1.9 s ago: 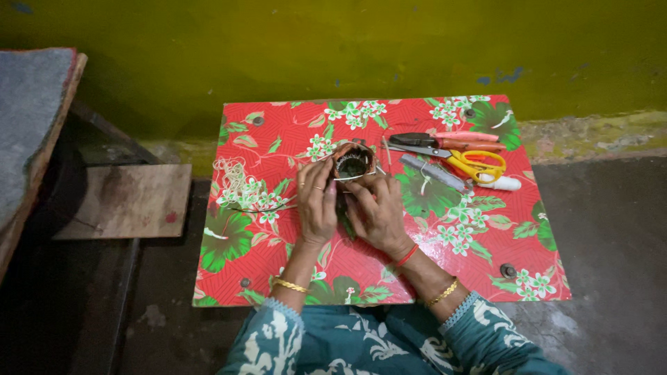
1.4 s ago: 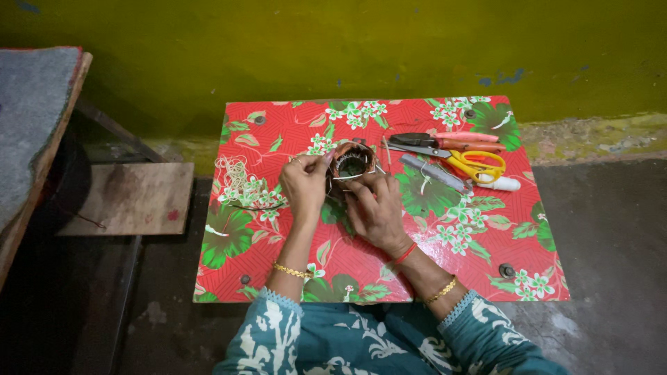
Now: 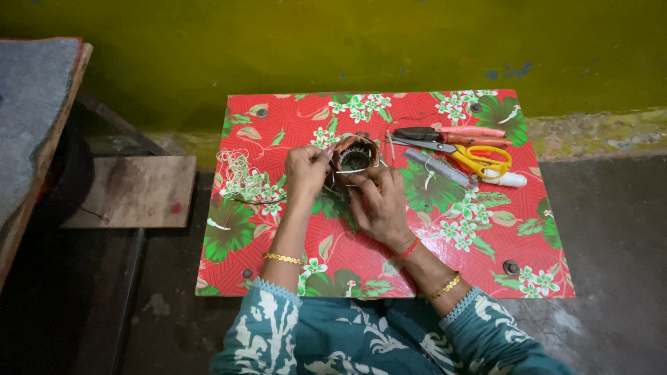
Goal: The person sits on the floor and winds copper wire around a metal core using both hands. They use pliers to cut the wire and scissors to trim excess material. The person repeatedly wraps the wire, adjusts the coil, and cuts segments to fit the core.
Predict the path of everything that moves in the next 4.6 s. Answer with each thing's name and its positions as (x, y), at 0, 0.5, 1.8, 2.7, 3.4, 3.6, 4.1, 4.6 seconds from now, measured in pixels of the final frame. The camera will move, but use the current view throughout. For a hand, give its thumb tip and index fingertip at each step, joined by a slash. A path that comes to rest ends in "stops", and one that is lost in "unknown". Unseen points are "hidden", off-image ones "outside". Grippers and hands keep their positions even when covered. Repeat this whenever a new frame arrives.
right hand: (353, 193)/(353, 176) (354, 194)/(352, 178) (364, 183)/(369, 174) (361, 192)/(357, 180) (359, 191)/(355, 178) (359, 191)/(355, 177) (358, 187)/(355, 175) (374, 187)/(374, 177)

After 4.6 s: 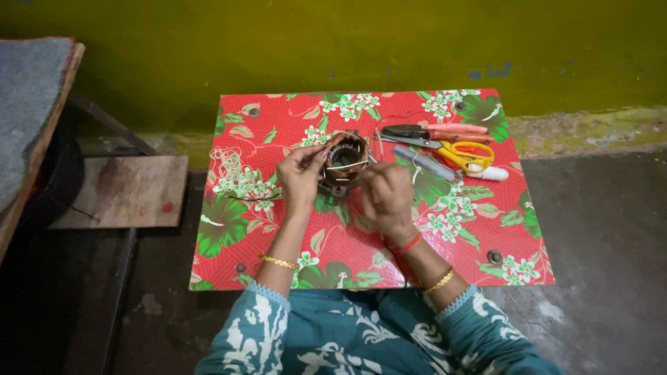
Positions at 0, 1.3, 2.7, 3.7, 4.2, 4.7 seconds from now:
left hand: (323, 153)/(320, 147) (354, 196)/(307, 169) (356, 194)/(310, 168) (208, 210)/(185, 220) (211, 216)/(185, 229) (217, 219)/(193, 233)
right hand: (364, 183)/(363, 173) (401, 157)/(403, 157) (397, 162)/(400, 161) (530, 197)/(532, 207) (526, 189)/(529, 203) (526, 204)/(529, 217)

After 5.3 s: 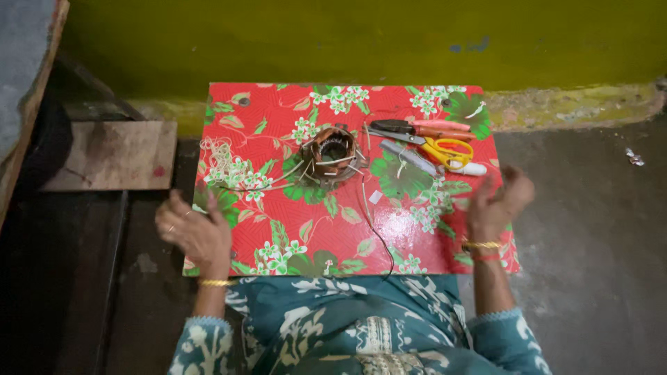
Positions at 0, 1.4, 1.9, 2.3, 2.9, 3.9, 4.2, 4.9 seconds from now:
left hand: (211, 195)/(172, 193) (338, 159)/(330, 137) (335, 159)/(329, 135) (332, 158)/(325, 132) stops
right hand: (489, 172)/(507, 168) (354, 158)/(344, 143) (356, 156)/(347, 144) (359, 158)/(347, 145) (359, 168)/(362, 138) (360, 181)/(367, 146) stops

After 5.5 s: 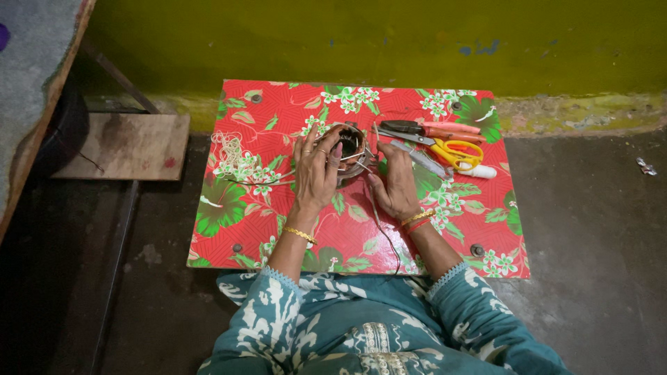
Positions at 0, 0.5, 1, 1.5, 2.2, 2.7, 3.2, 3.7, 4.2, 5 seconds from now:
left hand: (339, 148)/(338, 131) (339, 147)/(339, 130) (338, 148)/(338, 131) (338, 148)/(337, 131) (338, 148)/(339, 131) (338, 149)/(339, 131) (327, 175)/(301, 155) (331, 190)/(325, 185) (330, 189)/(326, 182) (329, 187)/(327, 179)
right hand: (369, 174)/(381, 144) (369, 175)/(381, 146) (369, 174)/(382, 146) (367, 176)/(381, 145) (370, 176)/(381, 146) (369, 176)/(382, 146) (370, 173)/(384, 145) (380, 166)/(387, 144) (380, 167)/(390, 141) (373, 164)/(377, 147)

